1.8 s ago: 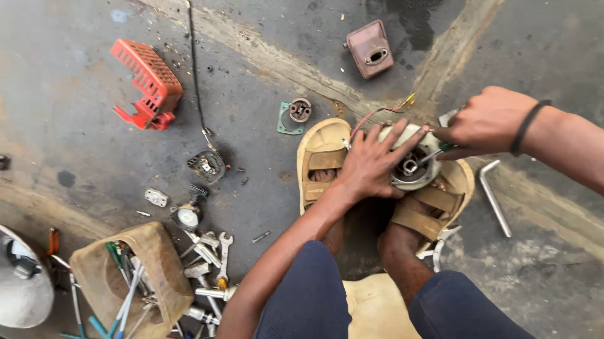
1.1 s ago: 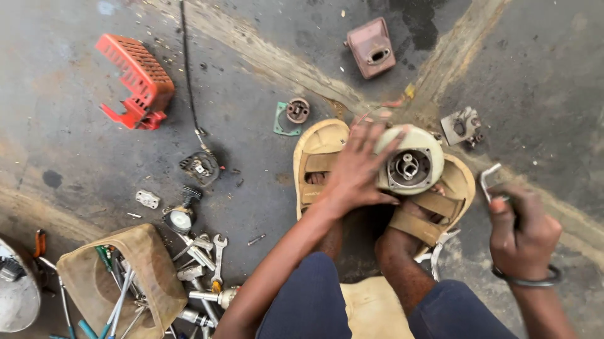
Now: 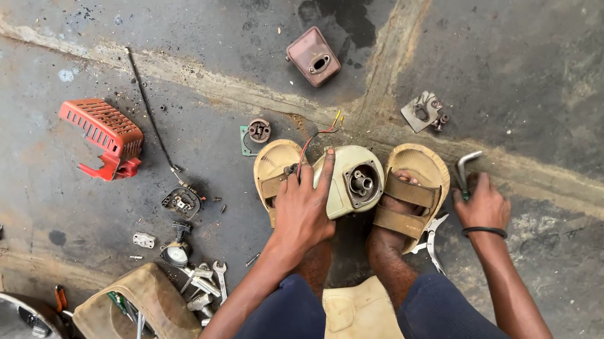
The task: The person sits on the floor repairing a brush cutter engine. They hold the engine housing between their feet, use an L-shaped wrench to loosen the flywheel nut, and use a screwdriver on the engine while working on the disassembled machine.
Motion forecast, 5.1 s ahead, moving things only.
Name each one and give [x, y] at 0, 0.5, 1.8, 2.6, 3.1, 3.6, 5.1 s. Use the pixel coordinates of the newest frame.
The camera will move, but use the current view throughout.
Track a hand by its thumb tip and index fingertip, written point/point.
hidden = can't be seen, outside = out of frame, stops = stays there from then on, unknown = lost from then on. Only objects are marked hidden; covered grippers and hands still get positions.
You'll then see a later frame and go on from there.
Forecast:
cream brush cutter engine housing: [346, 181] [350, 182] [336, 168] [324, 168] [331, 169] [352, 183] [350, 182]
L-shaped steel socket wrench: [464, 181] [509, 179] [352, 171] [383, 159] [378, 132] [304, 228] [404, 224]
dark green-handled screwdriver: [464, 194] [504, 157] [410, 153] stops
left hand: [319, 219]/[329, 150] [324, 220]/[329, 150] [311, 195]/[327, 130] [289, 185]/[312, 128] [296, 190]/[326, 131] [313, 186]/[357, 147] [313, 196]/[356, 145]
right hand: [459, 192]/[476, 181] [490, 177]/[500, 178] [360, 174]/[375, 162] [418, 134]/[443, 131] [389, 100]/[398, 89] [299, 250]/[286, 240] [415, 273]/[396, 206]

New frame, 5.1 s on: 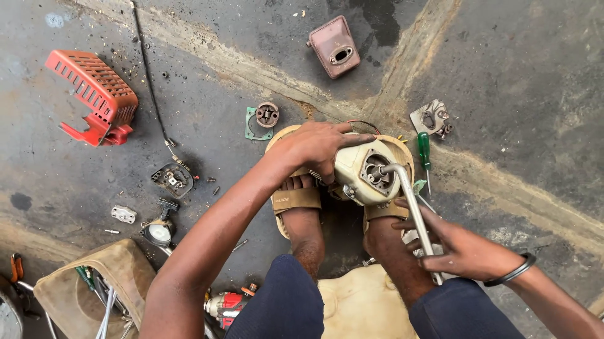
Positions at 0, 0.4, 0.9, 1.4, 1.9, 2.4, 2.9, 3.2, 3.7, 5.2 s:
cream brush cutter engine housing: [365, 171] [367, 167] [367, 164] [365, 165] [364, 162] [365, 164] [346, 132] [351, 140] [333, 134] [337, 150]
L-shaped steel socket wrench: [417, 217] [388, 218] [387, 219] [387, 219] [387, 219] [390, 222] [398, 175] [389, 149] [378, 127] [379, 128]
light green T-handle key: [420, 190] [420, 190] [420, 190] [451, 155] [414, 118] [394, 105] stops
left hand: [325, 182]/[375, 135] [329, 182]/[379, 130] [329, 179]/[379, 127] [326, 178]/[376, 129] [325, 172]/[376, 126] [332, 181]/[374, 126] [328, 161]/[349, 104] [377, 162]/[356, 117] [335, 137]/[326, 112] [365, 164]/[327, 121]
right hand: [422, 264]/[406, 200] [365, 254]/[367, 226] [419, 190]/[425, 166] [441, 159]/[456, 145] [400, 127]/[409, 110] [387, 177]/[426, 115] [380, 161]/[383, 156] [378, 135]/[389, 142] [364, 122]/[384, 130] [381, 113]/[381, 128]

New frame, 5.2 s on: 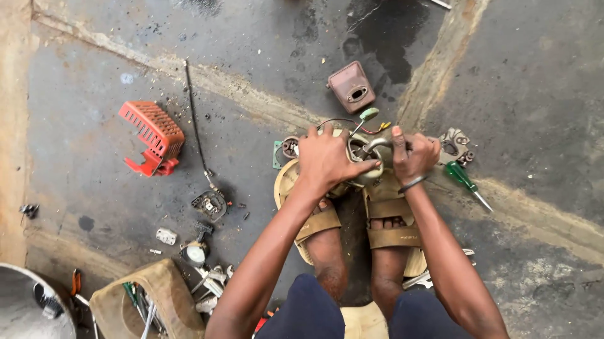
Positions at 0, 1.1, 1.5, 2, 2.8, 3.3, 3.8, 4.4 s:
cream brush cutter engine housing: [354, 158] [360, 169] [360, 177] [354, 175] [352, 174] [351, 173] [349, 172] [365, 159]
L-shaped steel socket wrench: [396, 144] [399, 177] [397, 134] [369, 131] [377, 132] [404, 129] [444, 183] [422, 251]
light green T-handle key: [368, 115] [368, 115] [368, 115] [368, 115] [368, 115] [368, 122] [440, 4] [440, 4]
left hand: [378, 169]/[345, 134] [369, 205]/[357, 152] [367, 213]/[365, 162] [359, 185]/[352, 158] [343, 176]/[355, 159] [349, 171]/[352, 159] [357, 183]/[360, 157] [365, 147]/[376, 127]
right hand: [394, 128]/[397, 144] [434, 160]/[448, 159] [389, 101]/[395, 78] [348, 97]/[352, 82] [371, 85]/[375, 78] [402, 73]/[399, 66] [463, 123]/[457, 123] [420, 217]/[407, 226]

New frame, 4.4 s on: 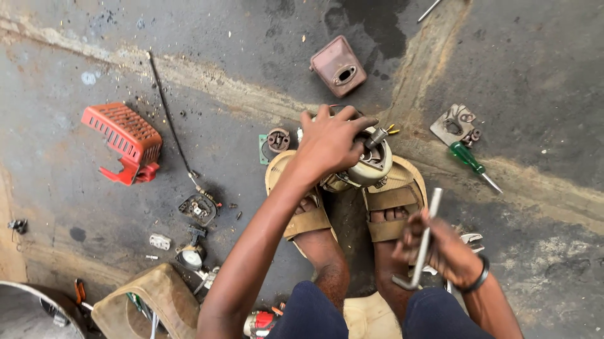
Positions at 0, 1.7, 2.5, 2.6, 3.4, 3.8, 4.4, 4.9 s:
cream brush cutter engine housing: [359, 158] [345, 159] [363, 147] [364, 147] [363, 151] [362, 152] stops
L-shaped steel socket wrench: [425, 243] [504, 128] [444, 113] [446, 123] [436, 156] [440, 167] [424, 170] [413, 179]
left hand: [358, 145]/[370, 120] [409, 166]/[413, 143] [359, 127]/[329, 107] [359, 130]/[329, 109] [358, 144]/[332, 115] [357, 145]/[330, 115] stops
right hand: [422, 213]/[408, 221] outside [501, 44]/[501, 36] [507, 58]/[510, 50] [495, 130]/[512, 119] [523, 144]/[533, 137] [481, 187]/[502, 183] [466, 201]/[477, 209]

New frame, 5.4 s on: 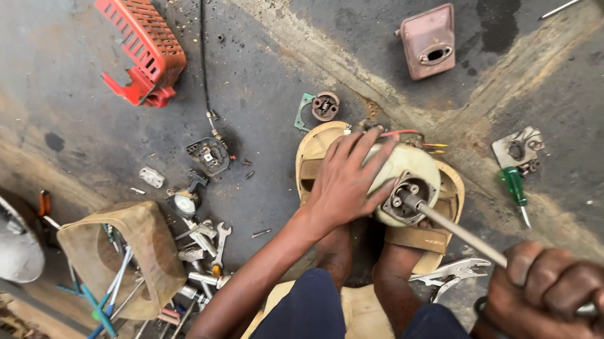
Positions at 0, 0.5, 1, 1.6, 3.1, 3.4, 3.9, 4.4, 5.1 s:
L-shaped steel socket wrench: [481, 247] [468, 262] [478, 260] [472, 247] [478, 248] [474, 244] [457, 255] [488, 247] [487, 209]
left hand: [396, 182]/[390, 135] [402, 223]/[390, 150] [407, 214]/[426, 189] [408, 214]/[427, 199] [407, 213]/[431, 193] [414, 222]/[393, 132] [393, 243]/[416, 154] [398, 238]/[409, 143] [404, 232]/[403, 139]
right hand: outside/[577, 315] [561, 318]/outside [596, 315]/[572, 336] [540, 281]/[563, 314] [574, 288]/[564, 310] [582, 278]/[556, 275] [475, 323]/[464, 321] [518, 268]/[531, 265] [566, 228]/[562, 229]

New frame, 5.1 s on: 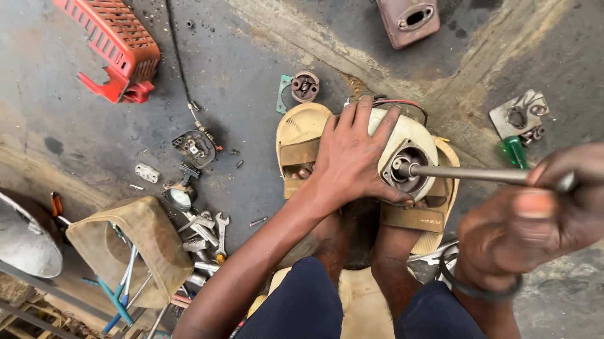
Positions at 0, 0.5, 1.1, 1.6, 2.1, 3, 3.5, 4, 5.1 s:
L-shaped steel socket wrench: [486, 175] [499, 169] [493, 159] [513, 161] [513, 161] [513, 161] [513, 161] [496, 156] [488, 147]
light green T-handle key: hidden hidden hidden hidden hidden [472, 124] [434, 139] [445, 126] [445, 126]
right hand: [576, 190]/[571, 192] outside/[591, 198] outside/[555, 71] [550, 93]/[565, 90] unknown

